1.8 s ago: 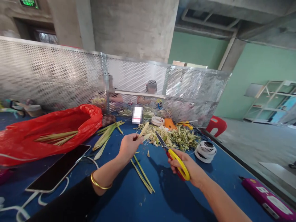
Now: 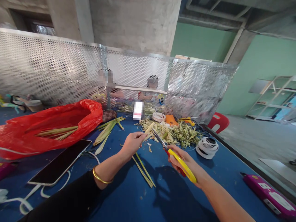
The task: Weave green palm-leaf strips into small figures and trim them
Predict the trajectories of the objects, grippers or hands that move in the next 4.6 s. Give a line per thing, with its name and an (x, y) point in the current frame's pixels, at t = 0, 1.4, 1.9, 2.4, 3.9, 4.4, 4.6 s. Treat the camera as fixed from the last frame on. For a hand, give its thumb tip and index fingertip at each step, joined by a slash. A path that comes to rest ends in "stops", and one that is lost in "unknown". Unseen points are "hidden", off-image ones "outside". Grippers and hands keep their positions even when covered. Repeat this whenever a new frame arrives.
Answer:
scissors with red and yellow handles: (171, 154) (173, 158) (175, 164) stops
bunch of pale palm-leaf strips: (145, 133) (140, 153) (137, 162) (140, 166) (138, 148) stops
left hand: (146, 134)/(148, 138) (152, 137)/(154, 137) (154, 146)/(156, 148) (153, 148)/(155, 157) (134, 131)/(136, 133) (123, 125)/(125, 125) (124, 126)/(126, 123)
right hand: (168, 154)/(165, 150) (178, 163)/(174, 154) (156, 137)/(155, 137) (153, 143)/(151, 139) (149, 168)/(143, 165) stops

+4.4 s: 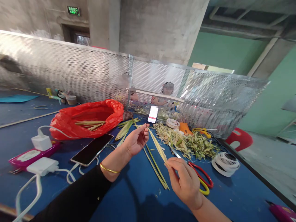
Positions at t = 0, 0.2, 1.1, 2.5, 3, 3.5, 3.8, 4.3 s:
bunch of pale palm-leaf strips: (158, 146) (159, 146) (150, 161) (156, 176) (153, 164) (144, 162) (147, 162) (150, 165)
pair of narrow green palm-leaf strips: (156, 168) (156, 168) (156, 168) (156, 168) (156, 168) (159, 158) (160, 152) (155, 167)
left hand: (146, 125)/(148, 125) (147, 126)/(149, 124) (152, 133)/(153, 132) (176, 152)/(174, 158) (161, 139)/(166, 141) (149, 138)/(153, 137) (149, 140)/(151, 139) (151, 141)/(154, 140)
right hand: (170, 166)/(166, 164) (170, 165)/(166, 163) (150, 193)/(151, 191) (174, 149)/(171, 150) (168, 151)/(166, 154) (164, 167)/(164, 170) (162, 160)/(163, 165) (153, 169)/(155, 173)

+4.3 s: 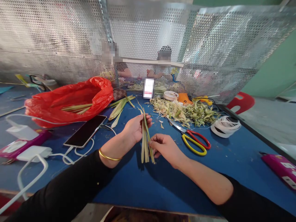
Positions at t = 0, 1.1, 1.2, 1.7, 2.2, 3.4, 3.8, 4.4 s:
bunch of pale palm-leaf strips: (145, 139) (145, 141) (145, 141) (144, 140) (172, 115) (178, 116) (168, 115) (152, 133)
left hand: (144, 116)/(147, 115) (146, 115)/(149, 114) (146, 115)/(150, 114) (148, 115)/(151, 114) (174, 119)/(173, 125) (181, 118)/(179, 126) (168, 118)/(170, 123) (173, 119)/(174, 123)
right hand: (148, 142)/(151, 146) (148, 144)/(149, 148) (148, 144)/(149, 147) (147, 143)/(148, 147) (170, 118)/(173, 119) (185, 109)/(181, 107) (202, 102)/(196, 103) (193, 110)/(191, 114)

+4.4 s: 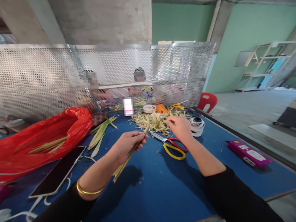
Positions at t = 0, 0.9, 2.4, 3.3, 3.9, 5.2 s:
scissors with red and yellow handles: (169, 144) (169, 144) (169, 144) (187, 158) (195, 155) (179, 153)
bunch of pale palm-leaf strips: (129, 154) (131, 159) (142, 170) (132, 161) (132, 161) (123, 159)
left hand: (147, 136)/(148, 139) (146, 137)/(148, 140) (162, 147)/(162, 153) (145, 137)/(146, 138) (145, 137)/(146, 138) (141, 141)/(141, 146)
right hand: (165, 122)/(165, 125) (172, 129)/(173, 130) (160, 168)/(155, 167) (189, 162)/(183, 152) (188, 144)/(188, 151) (140, 146)/(142, 151)

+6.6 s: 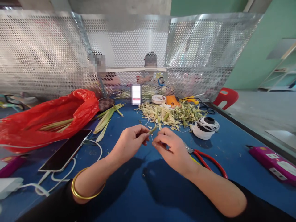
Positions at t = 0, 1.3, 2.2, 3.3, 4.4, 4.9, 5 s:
bunch of pale palm-leaf strips: (149, 133) (154, 135) (141, 150) (142, 155) (133, 148) (153, 135) (151, 131)
thin white tie piece: (151, 138) (158, 137) (157, 145) (159, 150) (150, 141) (164, 138) (157, 132)
left hand: (148, 135)/(151, 136) (154, 137)/(154, 139) (151, 150)/(155, 153) (153, 156)/(156, 160) (148, 140)/(153, 142) (155, 137)/(154, 138) (152, 133)/(151, 134)
right hand: (155, 143)/(155, 148) (159, 133)/(159, 136) (158, 135)/(156, 140) (159, 138)/(161, 145) (153, 150)/(152, 158) (162, 133)/(163, 135) (160, 133)/(161, 138)

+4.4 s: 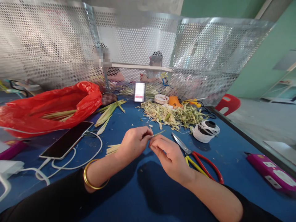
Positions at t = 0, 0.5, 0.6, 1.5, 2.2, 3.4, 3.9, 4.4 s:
bunch of pale palm-leaf strips: (134, 143) (155, 132) (153, 128) (124, 155) (133, 188) (139, 182) (144, 183) (144, 183)
thin white tie piece: (151, 138) (165, 136) (159, 130) (150, 141) hidden (145, 150) (149, 148) (148, 149)
left hand: (149, 137)/(153, 139) (157, 134)/(156, 136) (154, 130)/(153, 131) (146, 143)/(144, 147) (146, 153)/(145, 156) (145, 150)/(148, 150) (147, 153)/(147, 155) (149, 151)/(147, 151)
right hand: (154, 147)/(152, 154) (163, 131)/(164, 133) (162, 131)/(162, 136) (154, 141)/(152, 146) (155, 150)/(150, 155) (149, 151)/(150, 159) (158, 136)/(155, 130) (152, 147)/(150, 150)

